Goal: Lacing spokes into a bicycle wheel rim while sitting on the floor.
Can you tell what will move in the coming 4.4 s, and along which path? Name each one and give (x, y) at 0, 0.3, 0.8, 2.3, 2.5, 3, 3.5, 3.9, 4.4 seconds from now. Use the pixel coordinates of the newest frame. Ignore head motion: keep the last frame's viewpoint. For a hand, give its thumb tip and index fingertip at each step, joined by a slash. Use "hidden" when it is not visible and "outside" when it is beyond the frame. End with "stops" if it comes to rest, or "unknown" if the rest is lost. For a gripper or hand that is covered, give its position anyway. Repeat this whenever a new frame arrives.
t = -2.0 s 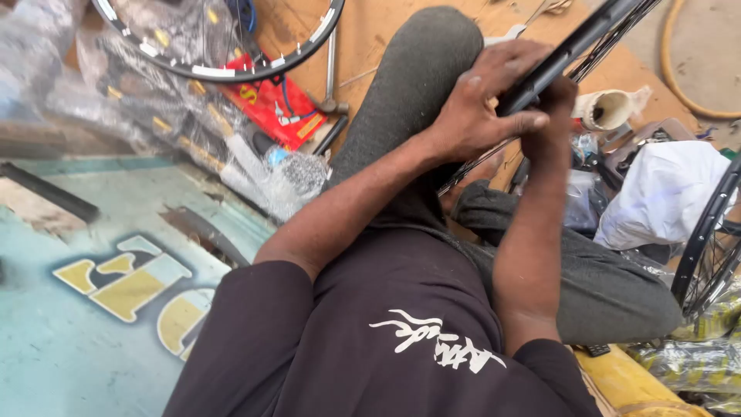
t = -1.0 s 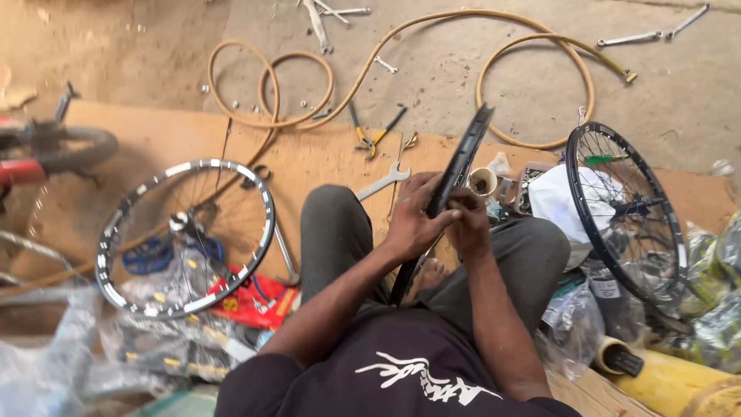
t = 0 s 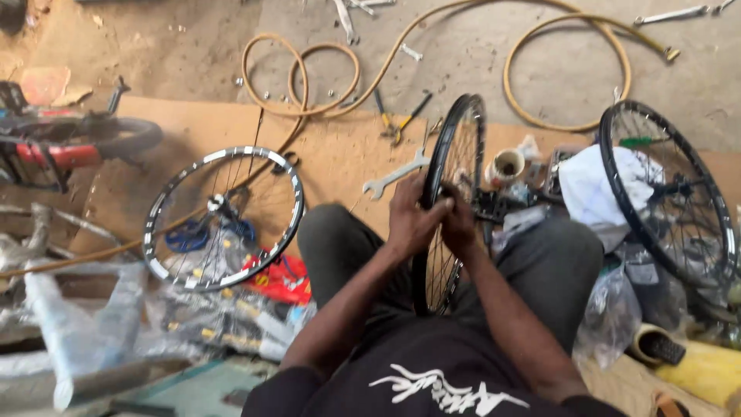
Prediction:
black spoked bicycle wheel: (454, 203) (450, 207) (454, 209) (445, 175) (433, 177) (436, 174) (432, 169) (432, 174) (423, 178)
left hand: (448, 204)/(431, 170) (459, 210)/(443, 177) (447, 226)/(430, 187) (439, 223)/(413, 180) (438, 226)/(409, 184) (434, 221)/(405, 183) (432, 220)/(407, 182) (432, 221)/(403, 183) (430, 242)/(404, 202)
right hand: (438, 207)/(439, 194) (449, 201)/(444, 183) (431, 212)/(432, 199) (451, 201)/(450, 194) (431, 210)/(432, 192) (452, 192)/(440, 186) (461, 191)/(441, 184) (449, 197)/(445, 188) (442, 208)/(448, 200)

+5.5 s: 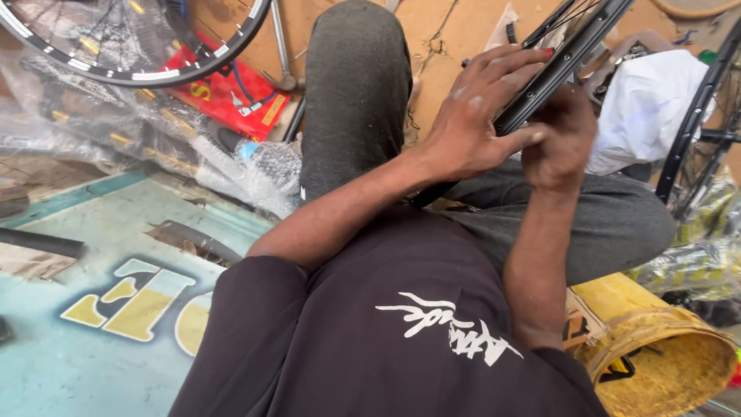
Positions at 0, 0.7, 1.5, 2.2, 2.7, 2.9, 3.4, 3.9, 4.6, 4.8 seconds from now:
black spoked bicycle wheel: (556, 67) (559, 74) (559, 75) (571, 71) (569, 67) (565, 75) (567, 71) (572, 74) (551, 83) (555, 77)
left hand: (540, 140)/(543, 64) (542, 144)/(541, 71) (544, 148)/(541, 70) (549, 158)/(551, 81) (541, 166)/(542, 90) (541, 165)/(543, 91) (544, 163)/(544, 92) (543, 166)/(545, 94) (514, 171)/(516, 108) (518, 168)/(520, 106)
right hand: (538, 119)/(545, 87) (553, 88)/(536, 76) (560, 93)/(540, 82) (539, 120)/(553, 101) (530, 131)/(540, 115) (511, 109)/(523, 103) (521, 122)/(542, 108) (515, 110)/(532, 102) (497, 140)/(518, 111) (509, 143)/(527, 123)

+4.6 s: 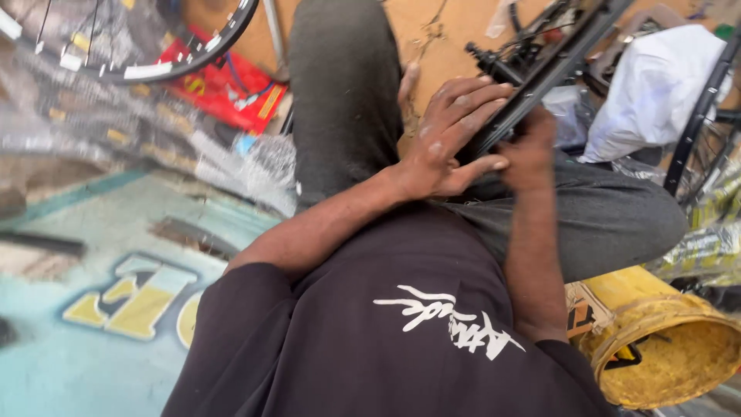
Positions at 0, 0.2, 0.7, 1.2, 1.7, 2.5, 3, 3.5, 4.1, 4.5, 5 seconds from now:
black spoked bicycle wheel: (544, 70) (547, 64) (531, 78) (536, 73) (543, 71) (547, 71) (551, 71) (547, 77) (544, 75) (548, 70) (550, 59)
left hand: (506, 163)/(504, 99) (510, 160)/(509, 96) (513, 86)/(535, 98) (521, 92)/(540, 103) (525, 91)/(546, 100) (533, 93)/(540, 115) (526, 96)/(549, 107) (541, 87)/(553, 112) (541, 85)/(549, 114) (545, 80)/(553, 105) (529, 133)/(521, 67)
right hand: (493, 130)/(513, 100) (503, 134)/(521, 113) (534, 125)/(543, 111) (540, 117)/(547, 105) (543, 114)/(545, 105) (535, 115)/(540, 111) (535, 113)/(543, 110) (543, 103)/(545, 113) (544, 92)/(544, 103) (549, 96)/(549, 101) (525, 103)/(526, 83)

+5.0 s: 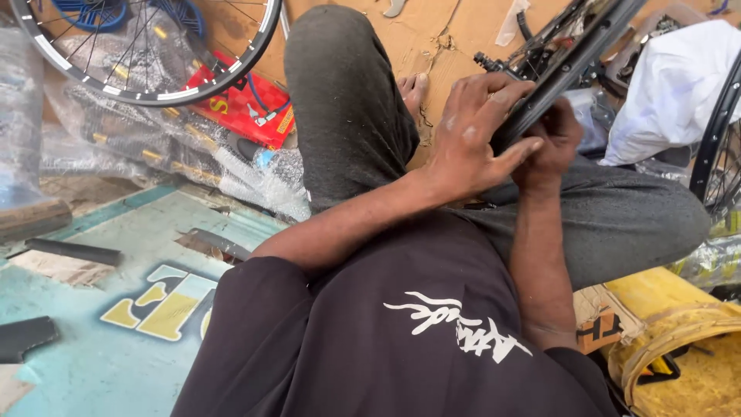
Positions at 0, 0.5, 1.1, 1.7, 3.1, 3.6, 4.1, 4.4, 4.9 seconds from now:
black spoked bicycle wheel: (556, 72) (545, 84) (541, 80) (547, 83) (533, 77) (543, 71) (548, 79) stops
left hand: (538, 144)/(526, 80) (535, 149)/(508, 74) (529, 154)/(500, 90) (532, 156)/(503, 84) (529, 159)/(503, 96) (533, 156)/(509, 95) (533, 166)/(514, 99) (533, 160)/(520, 98) (532, 165)/(513, 98)
right hand: (535, 114)/(535, 96) (531, 98)/(533, 86) (517, 135)/(525, 99) (514, 97)/(507, 97) (521, 125)/(525, 110) (528, 127)/(534, 91) (532, 136)/(513, 103) (552, 117)/(548, 96) (525, 133)/(531, 107)

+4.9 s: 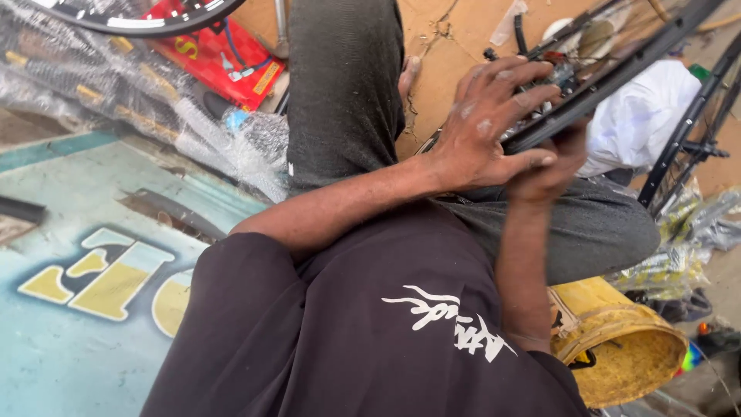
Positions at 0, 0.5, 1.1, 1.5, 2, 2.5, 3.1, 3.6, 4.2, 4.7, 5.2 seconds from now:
black spoked bicycle wheel: (585, 79) (566, 77) (565, 86) (569, 75) (572, 74) (568, 92) (542, 97) (531, 102) (533, 117) (537, 89) (546, 77)
left hand: (552, 160)/(553, 88) (522, 164)/(533, 106) (548, 144)/(564, 59) (541, 158)/(556, 74) (559, 126)/(576, 55) (554, 147)/(565, 73) (541, 148)/(554, 81) (538, 141)/(549, 85) (533, 137)/(530, 88) (545, 145)/(542, 79) (541, 143)/(544, 73)
right hand: (545, 127)/(551, 101) (546, 117)/(562, 102) (540, 106)/(537, 80) (528, 77)/(539, 73) (560, 122)/(556, 86) (547, 132)/(536, 116) (520, 124)/(543, 100) (486, 97)/(492, 80) (514, 92)/(497, 85) (524, 84)/(519, 81) (539, 82)/(526, 72)

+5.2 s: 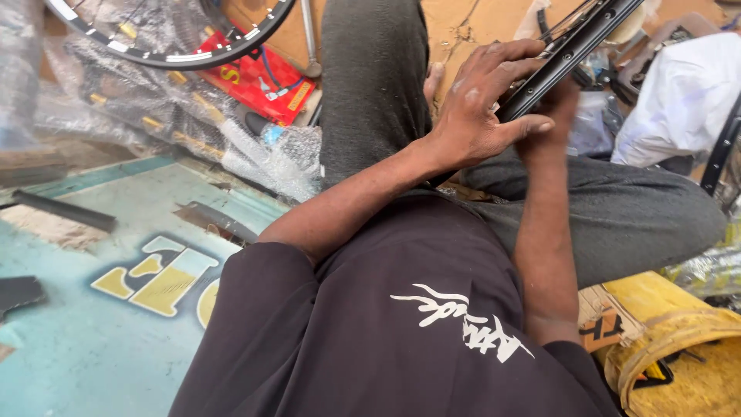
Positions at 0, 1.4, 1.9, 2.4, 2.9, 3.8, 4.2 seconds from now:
black spoked bicycle wheel: (550, 67) (561, 67) (562, 54) (566, 60) (569, 56) (559, 53) (566, 57)
right hand: (548, 75)/(535, 67) (520, 93)/(534, 76) (534, 104)/(549, 85) (524, 89)/(528, 77) (529, 105)/(552, 73) (519, 96)/(520, 73) (515, 89)/(533, 70)

